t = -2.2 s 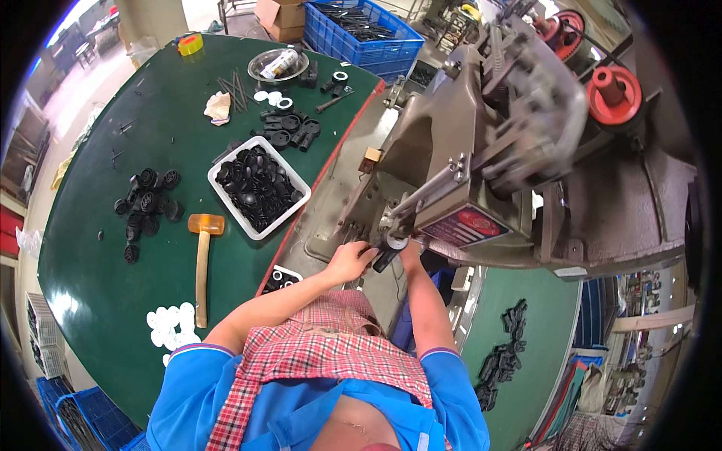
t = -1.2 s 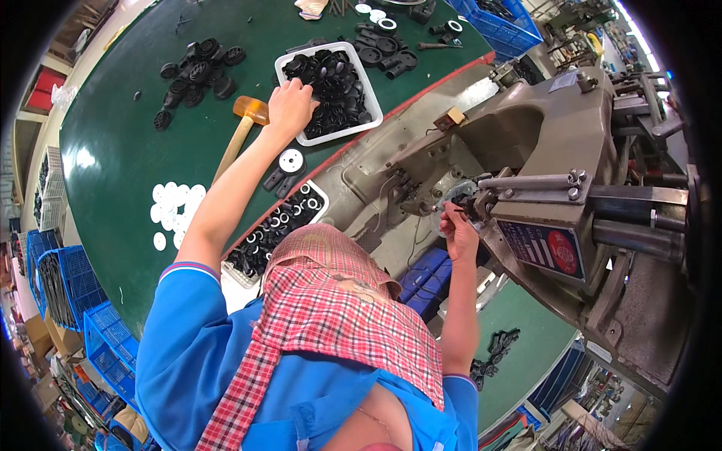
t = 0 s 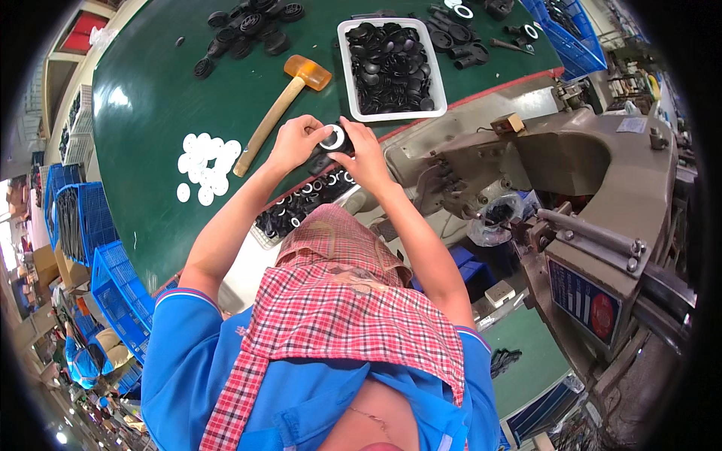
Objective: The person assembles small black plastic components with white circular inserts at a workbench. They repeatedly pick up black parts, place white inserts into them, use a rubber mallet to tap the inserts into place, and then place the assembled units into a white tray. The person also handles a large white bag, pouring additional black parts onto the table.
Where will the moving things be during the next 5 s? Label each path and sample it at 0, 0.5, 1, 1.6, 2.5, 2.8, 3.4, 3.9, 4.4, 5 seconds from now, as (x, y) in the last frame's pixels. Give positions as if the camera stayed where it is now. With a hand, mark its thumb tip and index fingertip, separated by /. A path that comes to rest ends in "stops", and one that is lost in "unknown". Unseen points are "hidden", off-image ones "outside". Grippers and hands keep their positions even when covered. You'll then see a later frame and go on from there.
wooden-handled mallet with orange head: (281, 105) (281, 105) (281, 105) (272, 137) (285, 99) (278, 108) stops
black two-pronged joint with white disc: (329, 145) (319, 146) (311, 145) (313, 146) (353, 171) (351, 201) hidden hidden hidden hidden
small round black cap: (328, 136) (312, 139) (314, 138) (316, 139) (364, 167) (356, 194) hidden hidden hidden hidden
black two-pronged plastic joint: hidden hidden hidden hidden hidden hidden hidden (459, 353) (385, 255) (376, 201)
left hand: (329, 130)/(320, 132) (314, 138)/(310, 136) (317, 137)/(300, 130) (277, 149)/(268, 147) (290, 105)/(281, 87) (284, 138)/(280, 122) (375, 287)/(385, 279) (398, 320)/(407, 310) (363, 265)/(362, 257) (287, 49)/(281, 32)
right hand: (334, 156)/(341, 124) (310, 157)/(326, 131) (311, 156)/(325, 129) (312, 159)/(325, 127) (347, 181)/(366, 157) (356, 208)/(375, 196) (457, 352)/(465, 355) (454, 361)/(476, 343) (425, 231)/(390, 226) (428, 172)/(376, 173)

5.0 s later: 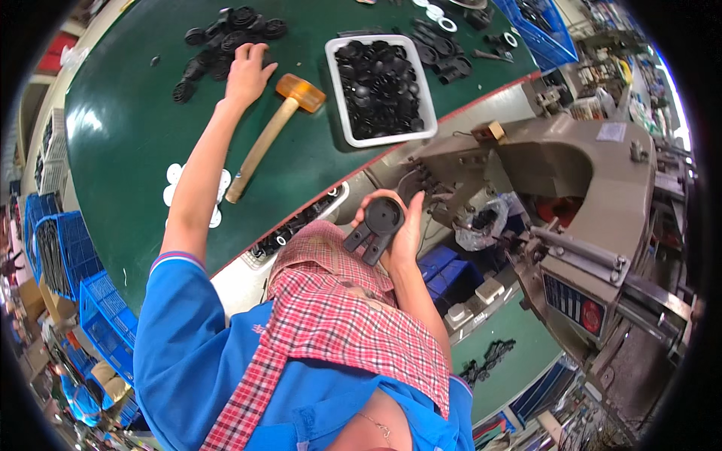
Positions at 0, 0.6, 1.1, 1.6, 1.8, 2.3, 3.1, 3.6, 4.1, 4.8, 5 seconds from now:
black two-pronged plastic joint: (378, 225) (353, 218) (355, 241) (356, 253) (358, 258) (376, 276) (370, 287) (374, 293) (374, 297) (388, 308) (393, 305)
round black plastic insert: hidden (353, 204) (355, 229) (354, 242) (354, 246) (376, 260) hidden hidden hidden hidden hidden
white plastic disc with holes: hidden hidden (222, 179) (234, 172) (331, 222) (365, 254) (362, 256) (366, 268) (368, 274) (380, 293) (390, 289)
left hand: (276, 66)/(271, 47) (360, 217)/(345, 181) (228, 177)/(224, 160) (245, 166)/(243, 161) (326, 206)/(334, 213) (360, 260)/(369, 242) (369, 255)/(367, 248) (373, 268)/(373, 257) (375, 277)/(380, 266) (389, 286)/(397, 269) (404, 281)/(409, 263)
right hand: (426, 195)/(377, 198) (377, 197)/(355, 188) (378, 195)/(345, 218) (367, 220)/(340, 232) (369, 224)/(340, 233) (394, 239)/(362, 239) (384, 254)/(358, 258) (389, 258)/(359, 261) (394, 267)/(362, 260) (391, 292)/(381, 266) (402, 287)/(397, 260)

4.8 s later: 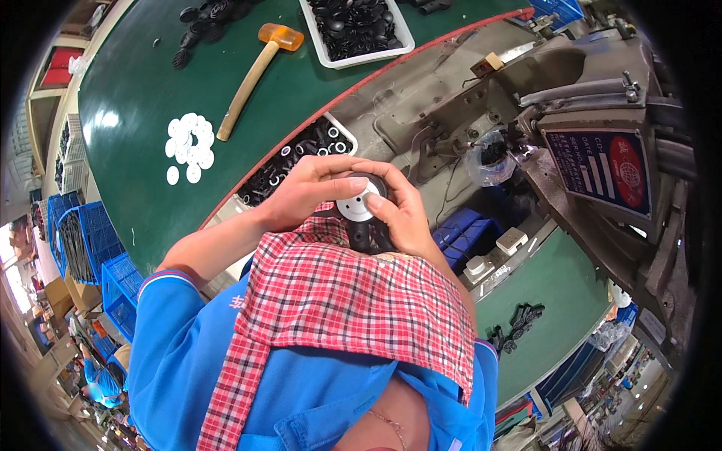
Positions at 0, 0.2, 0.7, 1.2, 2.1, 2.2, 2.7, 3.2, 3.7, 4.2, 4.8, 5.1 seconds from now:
black two-pronged plastic joint: (365, 216) (373, 213) (416, 184) (456, 153) (469, 154) (469, 156) (319, 105) (281, 105) stops
white plastic disc with holes: (358, 201) (369, 197) (416, 179) (463, 145) (480, 148) (481, 149) (328, 96) (285, 97) stops
small round black cap: hidden hidden hidden hidden hidden hidden hidden hidden (324, 46) (282, 100) (287, 101) (288, 100)
left hand: (361, 184)/(375, 174) (379, 179)/(390, 167) (410, 162)/(421, 156) (457, 135)/(459, 127) (452, 150)/(443, 146) (454, 150)/(443, 146) (305, 113)/(309, 106) (332, 44)/(332, 34) (316, 46)/(315, 45) (280, 99)/(277, 105) (290, 99)/(272, 112) (271, 72)/(252, 70)
right hand: (367, 196)/(356, 170) (380, 191)/(373, 162) (422, 183)/(438, 148) (465, 154)/(469, 146) (486, 167)/(479, 162) (482, 165)/(481, 161) (488, 159)/(494, 157) (495, 154)/(503, 152) (491, 152)/(485, 147) (456, 166)/(462, 161) (294, 120)/(291, 87) (295, 118)/(291, 86)

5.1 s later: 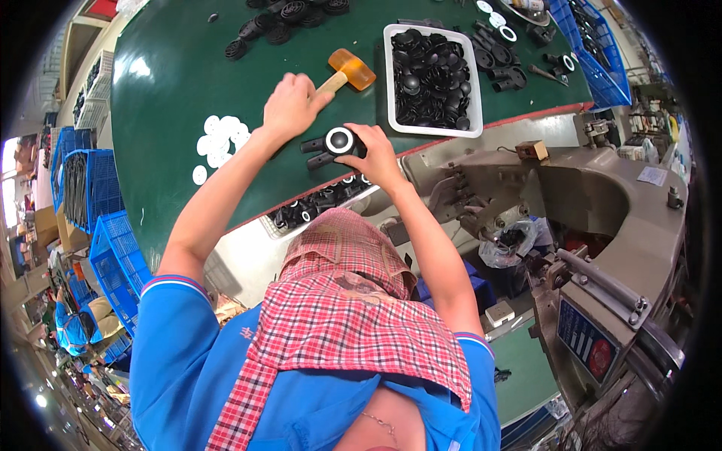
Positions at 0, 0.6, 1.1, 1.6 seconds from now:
wooden-handled mallet with orange head: (317, 96) (301, 150) (298, 116) (319, 101)
black two-pronged plastic joint: (334, 145) (334, 149) (332, 143) (392, 216)
white plastic disc with holes: (340, 140) (338, 143) (338, 137) (401, 215)
small round black cap: (340, 140) (339, 141) (338, 136) (401, 214)
left hand: (329, 103)/(310, 94) (304, 154)/(292, 159) (310, 122)/(295, 125) (306, 114)/(304, 96)
right hand: (341, 161)/(346, 127) (341, 158)/(346, 125) (339, 158)/(346, 124) (386, 219)/(398, 216)

